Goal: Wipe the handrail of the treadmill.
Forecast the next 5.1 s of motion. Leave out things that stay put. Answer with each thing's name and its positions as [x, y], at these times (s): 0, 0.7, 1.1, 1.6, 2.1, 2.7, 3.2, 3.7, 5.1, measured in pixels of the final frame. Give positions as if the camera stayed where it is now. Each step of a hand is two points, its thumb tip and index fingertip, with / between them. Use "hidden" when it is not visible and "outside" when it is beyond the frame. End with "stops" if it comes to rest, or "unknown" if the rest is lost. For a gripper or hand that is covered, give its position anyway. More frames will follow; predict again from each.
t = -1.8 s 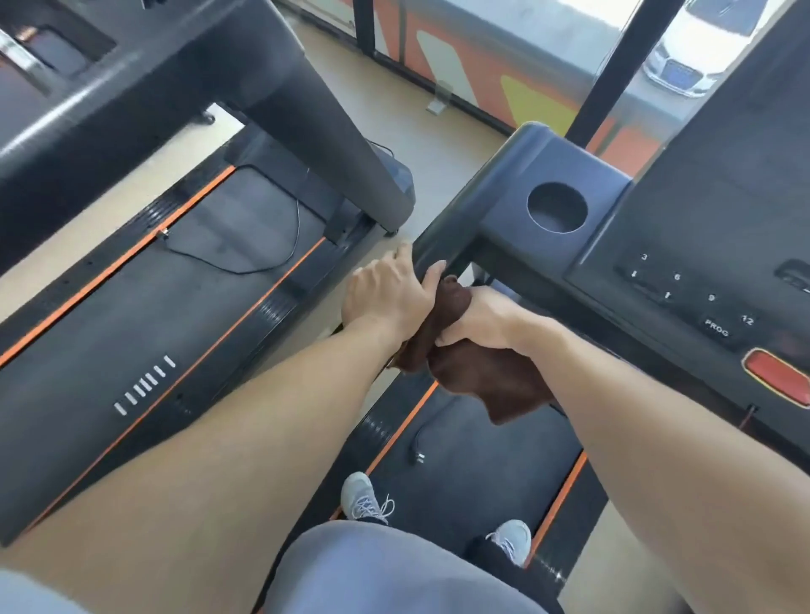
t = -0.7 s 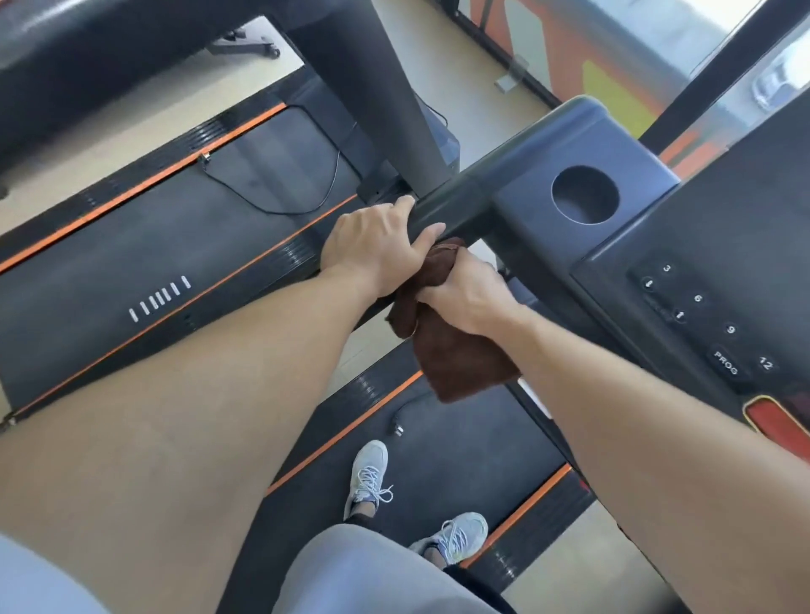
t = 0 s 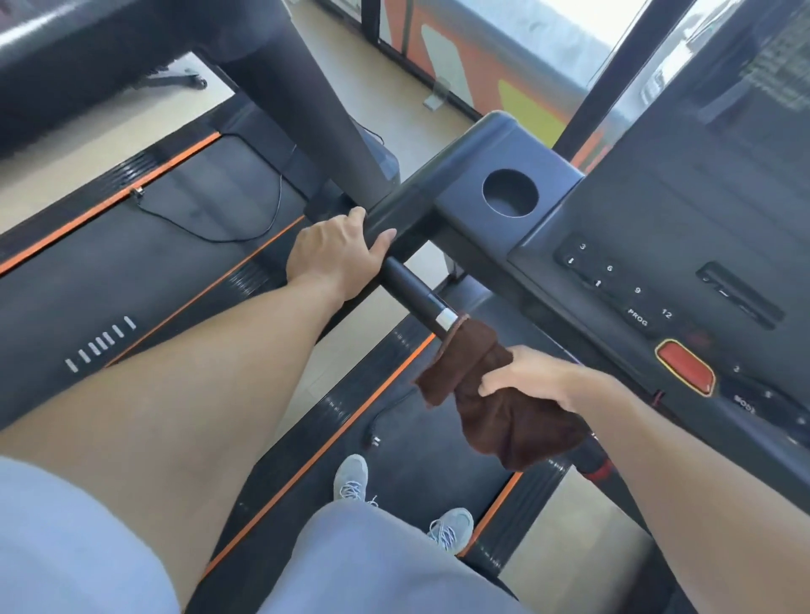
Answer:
brown cleaning cloth: [496, 399] [407, 323] [467, 362] [551, 424] [569, 441] outside [709, 574] [683, 554] [676, 545]
left hand: [389, 226]/[355, 228] [392, 230]/[371, 177] [394, 243]/[389, 194] [551, 354]/[506, 357] [554, 373]/[528, 371] [715, 501]/[718, 504] [642, 457]/[601, 447] [611, 441]/[659, 423] [648, 448]/[639, 429]
right hand: [476, 395]/[481, 388] [380, 295]/[395, 290] [456, 378]/[459, 359] [555, 468]/[577, 400] [584, 476]/[624, 455] outside [631, 580]/[678, 502] [590, 476]/[622, 465] [613, 503]/[642, 491]

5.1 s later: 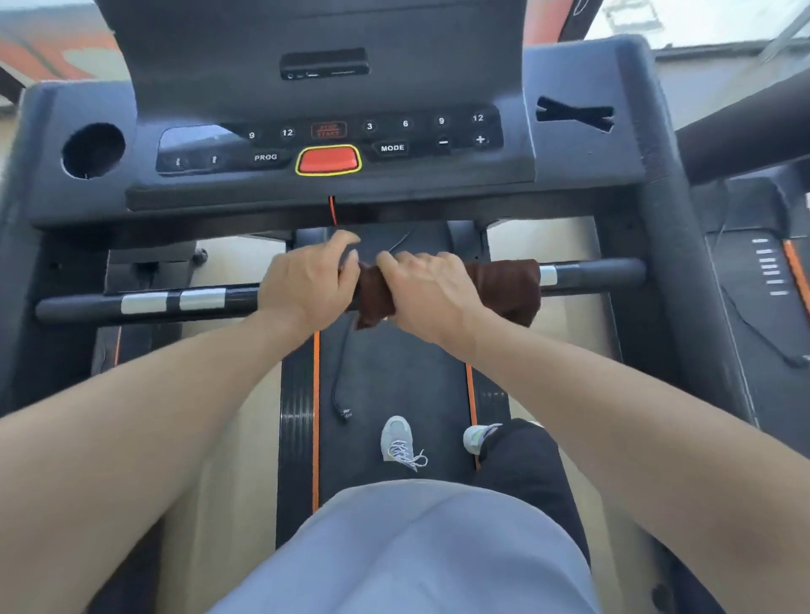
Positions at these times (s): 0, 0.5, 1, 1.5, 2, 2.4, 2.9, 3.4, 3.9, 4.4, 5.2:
brown cleaning cloth: [456, 291] [544, 291] [451, 290] [561, 293] [588, 284] [680, 369] outside outside outside outside [697, 299]
left hand: [354, 249]/[353, 240] [369, 250]/[348, 270] [339, 218]/[344, 232] [404, 242]/[403, 236] [586, 254]/[545, 269] [737, 347]/[784, 339] [682, 567]/[679, 541] outside outside [742, 613]/[752, 600] [768, 243]/[711, 204]
right hand: [401, 306]/[400, 280] [540, 292]/[546, 267] [366, 308]/[377, 279] [585, 288]/[577, 258] [575, 334]/[628, 314] [635, 400]/[624, 379] outside outside outside outside [693, 264]/[672, 255]

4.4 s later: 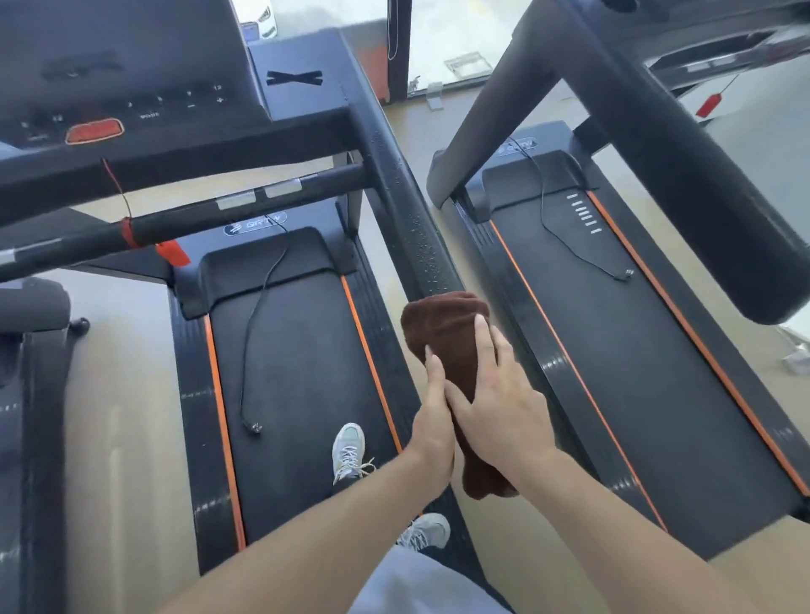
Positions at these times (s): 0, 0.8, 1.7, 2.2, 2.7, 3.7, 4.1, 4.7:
brown cleaning cloth: [456, 373] [401, 176] [442, 296] [475, 408] [464, 352] [327, 81] [316, 83] [333, 83]
left hand: [439, 351]/[472, 360] [395, 113]/[388, 112] [429, 270]/[403, 250] [473, 420]/[449, 381] [450, 306]/[456, 270] outside outside/[270, 1] outside/[296, 32]
right hand: [443, 377]/[485, 314] [400, 158]/[395, 161] [434, 276]/[445, 244] [497, 424]/[503, 380] [468, 311]/[470, 287] [299, 63]/[310, 50] [277, 29]/[284, 33] [307, 106]/[323, 100]

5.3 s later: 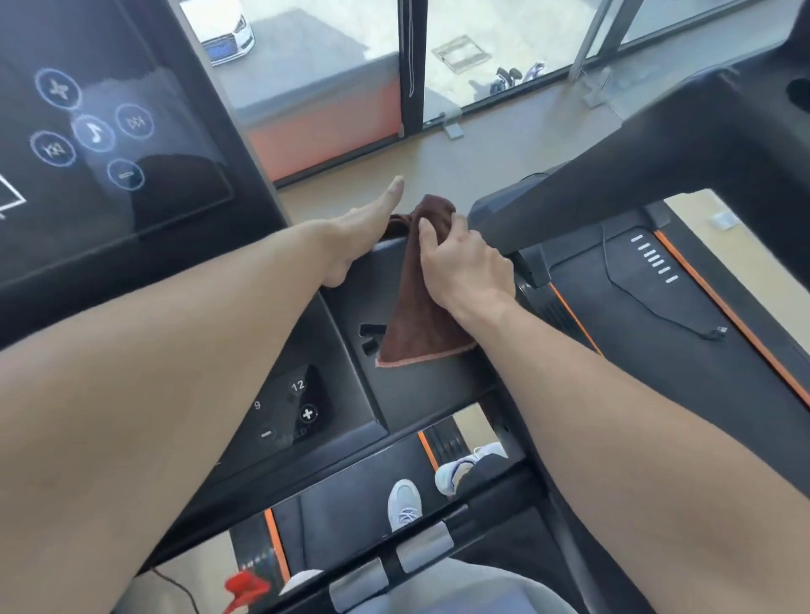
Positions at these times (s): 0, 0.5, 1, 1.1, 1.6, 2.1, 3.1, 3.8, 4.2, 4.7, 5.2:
brown cleaning cloth: [424, 289] [425, 317] [420, 310] [421, 300] [531, 405] [603, 534] outside [501, 404] [481, 374] [574, 483] outside
right hand: [429, 217]/[457, 214] [370, 315]/[373, 264] [361, 310]/[355, 269] [367, 294]/[361, 255] [534, 375]/[516, 369] [603, 589]/[611, 499] outside [462, 436]/[425, 386] [442, 415]/[423, 349] [563, 547]/[580, 446] outside

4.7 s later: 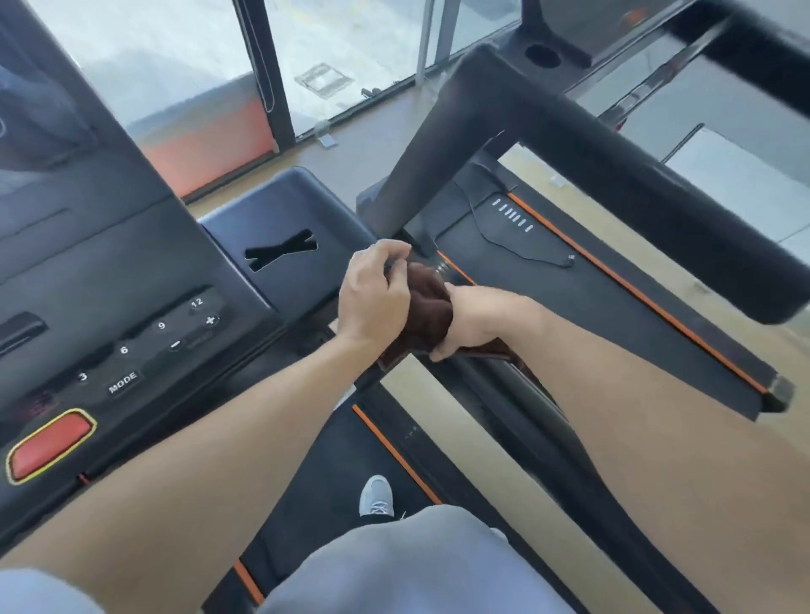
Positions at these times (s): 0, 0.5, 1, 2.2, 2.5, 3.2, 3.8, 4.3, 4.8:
brown cleaning cloth: [428, 314] [529, 408] [672, 558] outside outside [705, 224] [711, 189] [802, 131] outside
left hand: [396, 261]/[409, 251] [531, 387]/[523, 355] [681, 558]/[664, 505] [795, 445]/[790, 452] outside [713, 219]/[671, 231] [699, 190]/[698, 186] outside outside
right hand: [433, 361]/[436, 301] [522, 422]/[532, 390] [675, 582]/[661, 510] outside outside [723, 213]/[687, 213] [726, 198]/[708, 194] [782, 128]/[764, 105] [754, 148]/[783, 134]

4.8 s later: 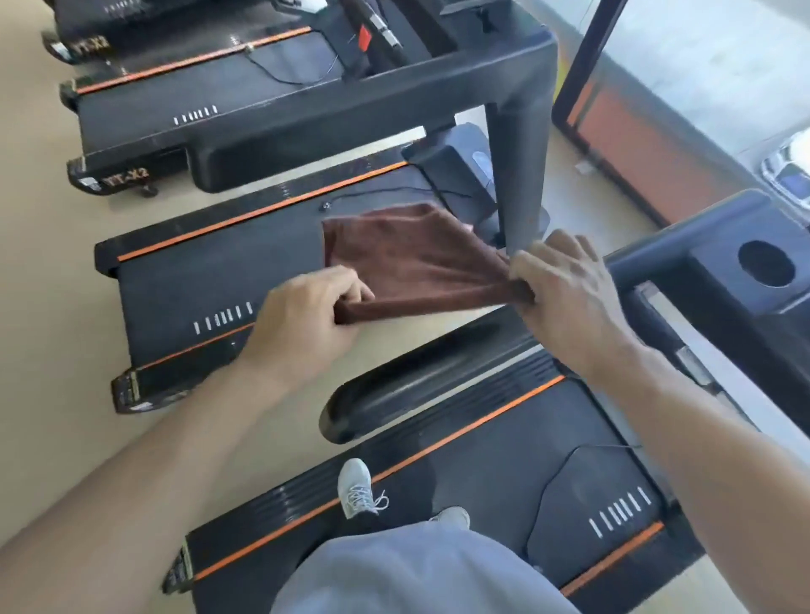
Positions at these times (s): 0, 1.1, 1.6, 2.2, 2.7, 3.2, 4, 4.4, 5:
brown cleaning cloth: [418, 263] [549, 310] [669, 255] [711, 237] [686, 250] [647, 267] [490, 341] [412, 376] [535, 324]
left hand: [374, 313]/[342, 317] [569, 332]/[531, 282] [719, 251]/[673, 220] [761, 222]/[725, 205] [698, 264]/[680, 224] [612, 308]/[600, 263] [464, 379]/[445, 336] [381, 423]/[359, 373] [540, 340]/[512, 297]
right hand: [518, 288]/[523, 286] [548, 284]/[543, 288] [690, 210]/[674, 232] [746, 183]/[727, 202] [696, 208]/[691, 199] [618, 254]/[627, 236] [488, 381]/[470, 322] [411, 409]/[390, 367] [537, 346]/[526, 285]

